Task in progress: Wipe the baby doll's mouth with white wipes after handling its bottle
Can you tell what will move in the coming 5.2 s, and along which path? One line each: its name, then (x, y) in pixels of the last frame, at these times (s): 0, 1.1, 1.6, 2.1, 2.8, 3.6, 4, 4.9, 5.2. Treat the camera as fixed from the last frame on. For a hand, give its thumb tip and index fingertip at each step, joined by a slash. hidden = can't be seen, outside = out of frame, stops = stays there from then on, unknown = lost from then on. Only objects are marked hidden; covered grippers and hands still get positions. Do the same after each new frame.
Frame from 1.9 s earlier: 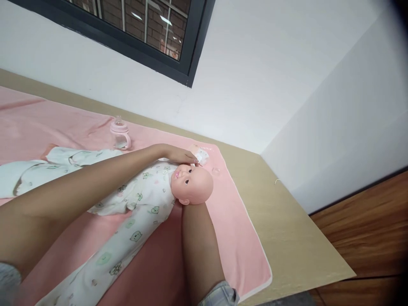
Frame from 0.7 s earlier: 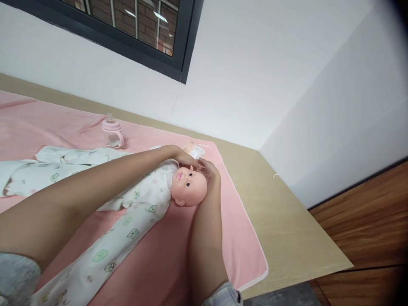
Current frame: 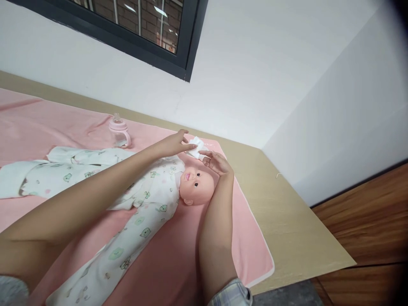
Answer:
white wipe: (198, 148) (184, 158) (182, 172) (183, 174) (182, 169) (185, 166) (186, 167) stops
left hand: (198, 148)/(189, 133) (186, 160)/(192, 150) (184, 176)/(188, 171) (183, 178)/(186, 177) (182, 172)/(184, 172) (183, 169)/(189, 171) (180, 169)/(190, 171) (189, 174)/(191, 174) (188, 172)/(190, 173)
right hand: (209, 151)/(202, 153) (203, 156)/(197, 155) (202, 156)/(197, 154) stops

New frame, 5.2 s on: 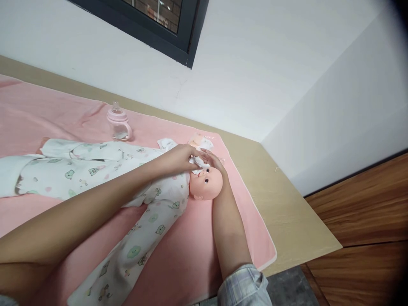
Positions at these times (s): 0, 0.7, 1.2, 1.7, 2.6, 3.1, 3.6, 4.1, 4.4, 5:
white wipe: (198, 164) (194, 171) (192, 169) (191, 166) (195, 162) (198, 165) (198, 166) (197, 166) (193, 169) (191, 171)
left hand: (198, 167)/(200, 169) (190, 174)/(199, 176) (188, 172)/(198, 174) (186, 168)/(196, 170) (189, 165)/(200, 167) (193, 168)/(202, 170) (197, 171)/(202, 173) (192, 171)/(201, 173) (186, 172)/(198, 176) (187, 172)/(197, 176)

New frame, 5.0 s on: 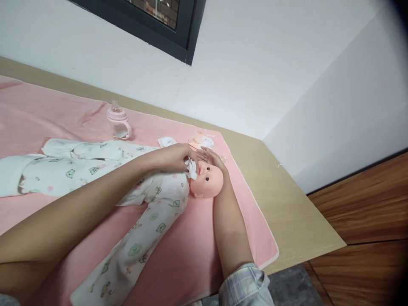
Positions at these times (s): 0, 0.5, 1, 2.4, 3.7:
white wipe: (191, 169) (190, 164) (194, 162) (198, 158) (202, 142)
left hand: (186, 170)/(197, 174) (183, 163)/(197, 168) (187, 163)/(199, 166) (197, 163)/(197, 161) (176, 140)/(178, 125)

